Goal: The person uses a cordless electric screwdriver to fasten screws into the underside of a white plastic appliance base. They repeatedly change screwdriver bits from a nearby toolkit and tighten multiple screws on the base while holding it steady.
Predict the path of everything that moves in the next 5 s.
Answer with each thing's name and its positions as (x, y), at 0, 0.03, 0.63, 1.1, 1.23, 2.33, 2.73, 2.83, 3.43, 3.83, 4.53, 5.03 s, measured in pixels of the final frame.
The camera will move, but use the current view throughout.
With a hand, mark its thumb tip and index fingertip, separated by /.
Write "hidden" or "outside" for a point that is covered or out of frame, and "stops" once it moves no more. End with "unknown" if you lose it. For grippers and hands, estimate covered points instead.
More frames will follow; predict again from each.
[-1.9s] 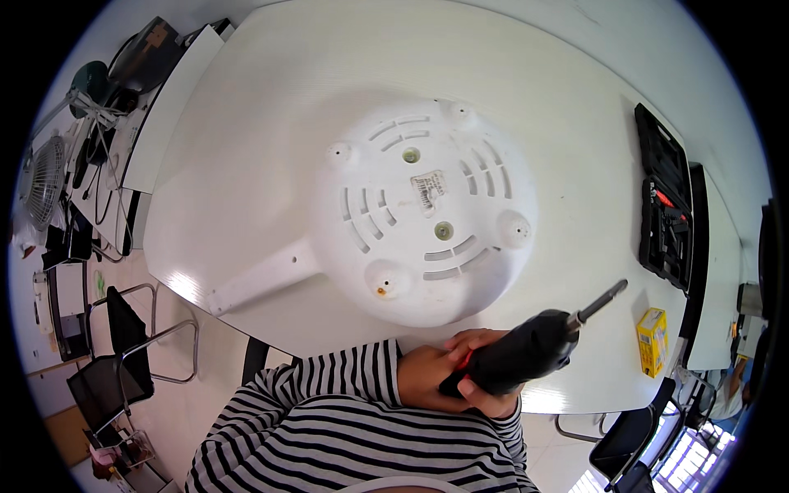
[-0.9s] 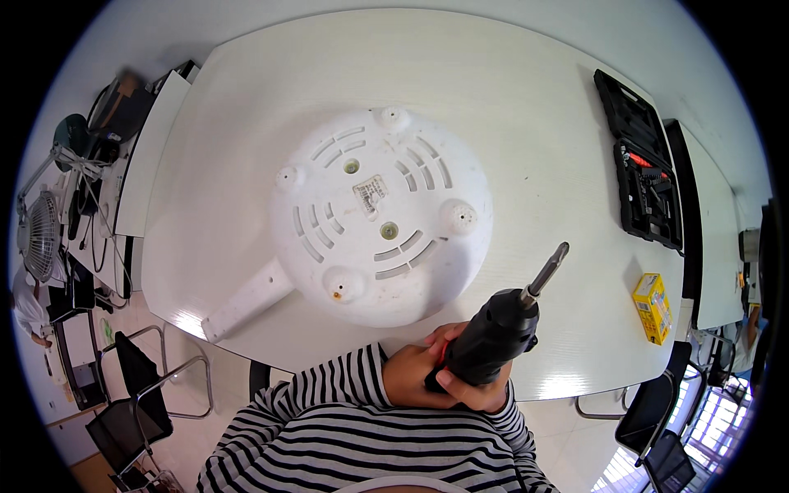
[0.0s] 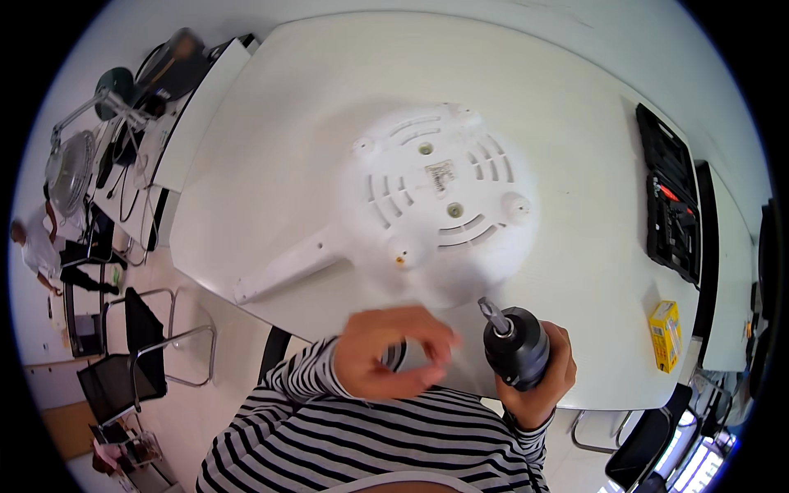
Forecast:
white electric pan with long handle: (434, 205) (434, 205) (434, 205) (434, 205) (434, 205) (434, 205) (434, 205) (434, 205) (434, 205) (434, 205) (432, 204) (447, 180)
black and red electric screwdriver: (518, 350) (515, 351) (495, 367) (494, 367) (499, 374) (470, 391) (465, 385) (459, 377) (447, 344) (403, 319) (573, 359) (550, 373)
thick metal screwdriver bit: (492, 313) (488, 314) (457, 342) (471, 337) (477, 368) (479, 374) (438, 342) (411, 321) (390, 238) (298, 209) (615, 274) (553, 288)
left hand: (441, 375)/(456, 347) (439, 363)/(449, 325) (403, 360)/(405, 339) (426, 379)/(434, 341) (447, 400)/(455, 362) (462, 392)/(449, 372) (430, 391)/(413, 349) (407, 376)/(393, 332) (357, 366)/(371, 237) (405, 354)/(416, 255) (327, 279)/(316, 235) (336, 246)/(324, 215)
right hand: (502, 361)/(539, 323) (499, 363)/(536, 323) (483, 382)/(521, 338) (478, 379)/(508, 340) (467, 392)/(490, 344) (446, 431)/(422, 393) (454, 433)/(429, 394) (454, 430)/(432, 392) (451, 408)/(461, 359) (446, 375)/(495, 336) (523, 387)/(540, 366) (518, 418)/(533, 392)

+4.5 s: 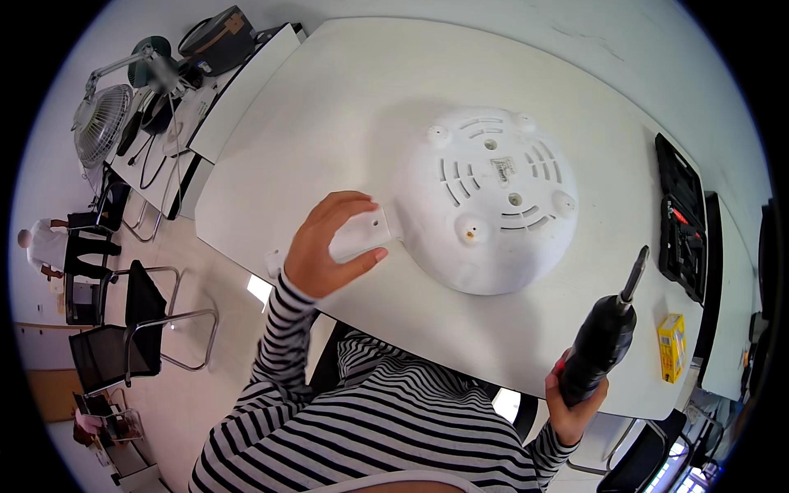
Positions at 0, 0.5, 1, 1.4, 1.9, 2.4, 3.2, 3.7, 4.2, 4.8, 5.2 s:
white electric pan with long handle: (481, 200) (492, 180) (490, 163) (488, 167) (486, 172) (482, 197) (488, 216) stops
black and red electric screwdriver: (597, 350) (576, 364) (543, 366) (540, 360) (538, 364) (541, 379) (494, 382) (498, 382) (488, 382) (506, 393) (506, 400)
thick metal screwdriver bit: (635, 274) (581, 285) (531, 282) (529, 272) (533, 274) (553, 296) (478, 334) (487, 332) (463, 312) (444, 270) (483, 295)
left hand: (381, 255)/(378, 211) (383, 229)/(376, 199) (378, 216)/(367, 187) (379, 218)/(368, 190) (377, 223)/(367, 191) (377, 241)/(376, 212) (468, 337)/(512, 324) (462, 336)/(500, 329) (458, 310)/(476, 322) (411, 266)/(483, 269) (442, 292)/(506, 313)
right hand: (551, 377)/(567, 356) (546, 406)/(560, 381) (529, 419)/(545, 394) (524, 414)/(544, 388) (519, 422)/(538, 399) (507, 425)/(522, 398) (486, 421)/(475, 392) (484, 420)/(473, 391) (480, 420)/(468, 389) (481, 429)/(468, 394) (487, 430)/(469, 385)

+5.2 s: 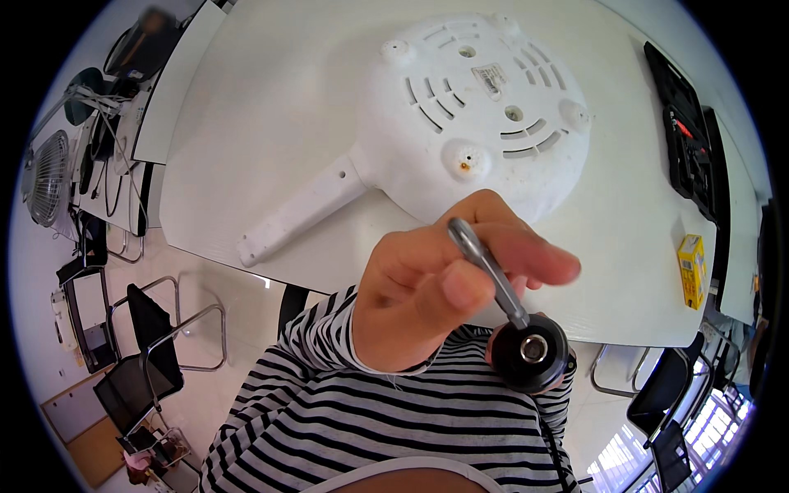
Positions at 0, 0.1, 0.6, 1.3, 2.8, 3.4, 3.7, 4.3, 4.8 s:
black and red electric screwdriver: (530, 354) (531, 357) (533, 382) (493, 337) (640, 310) (642, 311) (644, 310) (652, 287) (602, 316)
thick metal screwdriver bit: (488, 271) (480, 292) (511, 335) (442, 301) (636, 287) (638, 288) (640, 287) (675, 229) (651, 251)
pointed metal screwdriver bit: hidden hidden hidden hidden hidden hidden (706, 165) (755, 211) (710, 267)
left hand: (419, 280)/(528, 293) (426, 311)/(517, 322) (500, 379)/(520, 360) (500, 344)/(552, 270) (693, 172)/(691, 178) (690, 162)/(689, 169) (705, 168)/(705, 169) (755, 205)/(748, 209) (715, 328)/(715, 305)
right hand: (514, 390)/(487, 341) (514, 393)/(487, 343) (515, 394)/(489, 344) (507, 380)/(490, 336) (636, 343)/(646, 290) (638, 344)/(647, 290) (639, 342)/(649, 292) (623, 318)/(633, 290) (571, 355)/(588, 318)

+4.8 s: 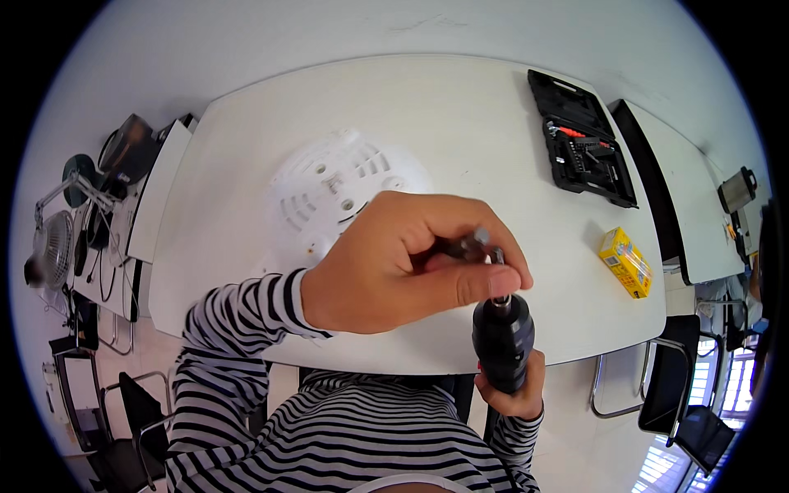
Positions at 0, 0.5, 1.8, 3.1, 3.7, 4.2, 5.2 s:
black and red electric screwdriver: (503, 340) (512, 388) (553, 365) (489, 385) (485, 388) (477, 380) (487, 385)
thick metal screwdriver bit: (498, 265) (344, 318) (455, 283) (434, 300) stops
pointed metal screwdriver bit: (466, 244) (279, 290) hidden (412, 364) (409, 358) (406, 354) (405, 353)
left hand: (507, 292)/(516, 273) (365, 347)/(371, 317) (461, 295)/(452, 286) (397, 366)/(396, 359) (395, 374)/(399, 367) (389, 371)/(390, 350) (399, 368)/(402, 347)
right hand: (480, 383)/(489, 346) (469, 396)/(485, 351) (516, 391)/(536, 358) (510, 402)/(511, 367) (513, 406)/(510, 369) (516, 400)/(520, 358) (515, 406)/(519, 364)

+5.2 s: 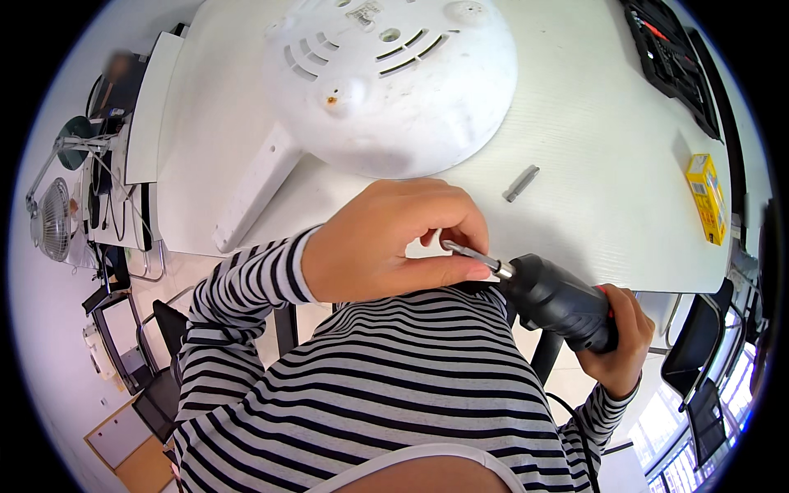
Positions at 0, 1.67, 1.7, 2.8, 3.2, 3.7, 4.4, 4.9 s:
black and red electric screwdriver: (560, 304) (661, 254) (659, 255) (658, 254) (672, 251) (668, 241) (658, 220) (670, 221)
thick metal screwdriver bit: (521, 184) (685, 83) (682, 83) hidden hidden hidden hidden hidden
pointed metal screwdriver bit: (470, 254) (676, 188) (670, 185) (670, 186) (700, 172) (705, 163) (678, 148) (700, 145)
left hand: (470, 282)/(476, 251) (687, 75)/(688, 80) (686, 74)/(686, 78) (673, 75)/(678, 83) (680, 44)/(689, 48) (687, 99)/(686, 78) (682, 85)/(676, 79) (706, 87)/(701, 82)
right hand: (586, 336)/(603, 287) (643, 292)/(645, 272) (642, 291)/(645, 271) (641, 290)/(645, 272) (639, 285)/(643, 266) (631, 280)/(632, 251) (634, 268)/(632, 242) (641, 265)/(638, 236)

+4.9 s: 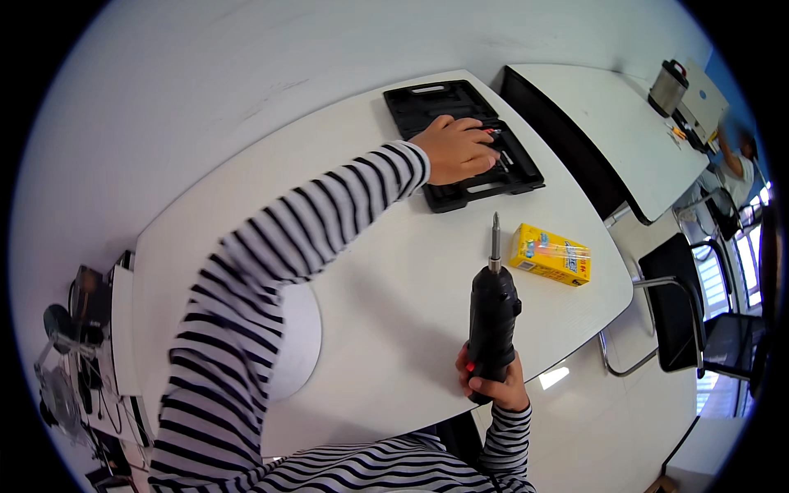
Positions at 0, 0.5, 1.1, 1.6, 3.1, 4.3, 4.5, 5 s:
white electric pan with long handle: (290, 333) (290, 333) (290, 333) (286, 304) (240, 305) (241, 307) (237, 311) (237, 313)
black and red electric screwdriver: (492, 328) (406, 391) (343, 427) (387, 400) (385, 436) (369, 446) (357, 447) (359, 445)
pointed metal screwdriver bit: (496, 235) (375, 300) (299, 362) (335, 324) (332, 365) (309, 379) (295, 382) (298, 379)
left hand: (487, 164)/(491, 156) (249, 409)/(269, 382) (210, 446)/(217, 408) (239, 394)/(236, 372) (226, 407)/(203, 382) (229, 407)/(204, 383) stops
right hand: (470, 384)/(464, 360) (398, 445)/(392, 418) (354, 478)/(344, 457) (396, 455)/(395, 430) (391, 490)/(398, 466) outside/(390, 468) outside/(381, 469) outside/(382, 470)

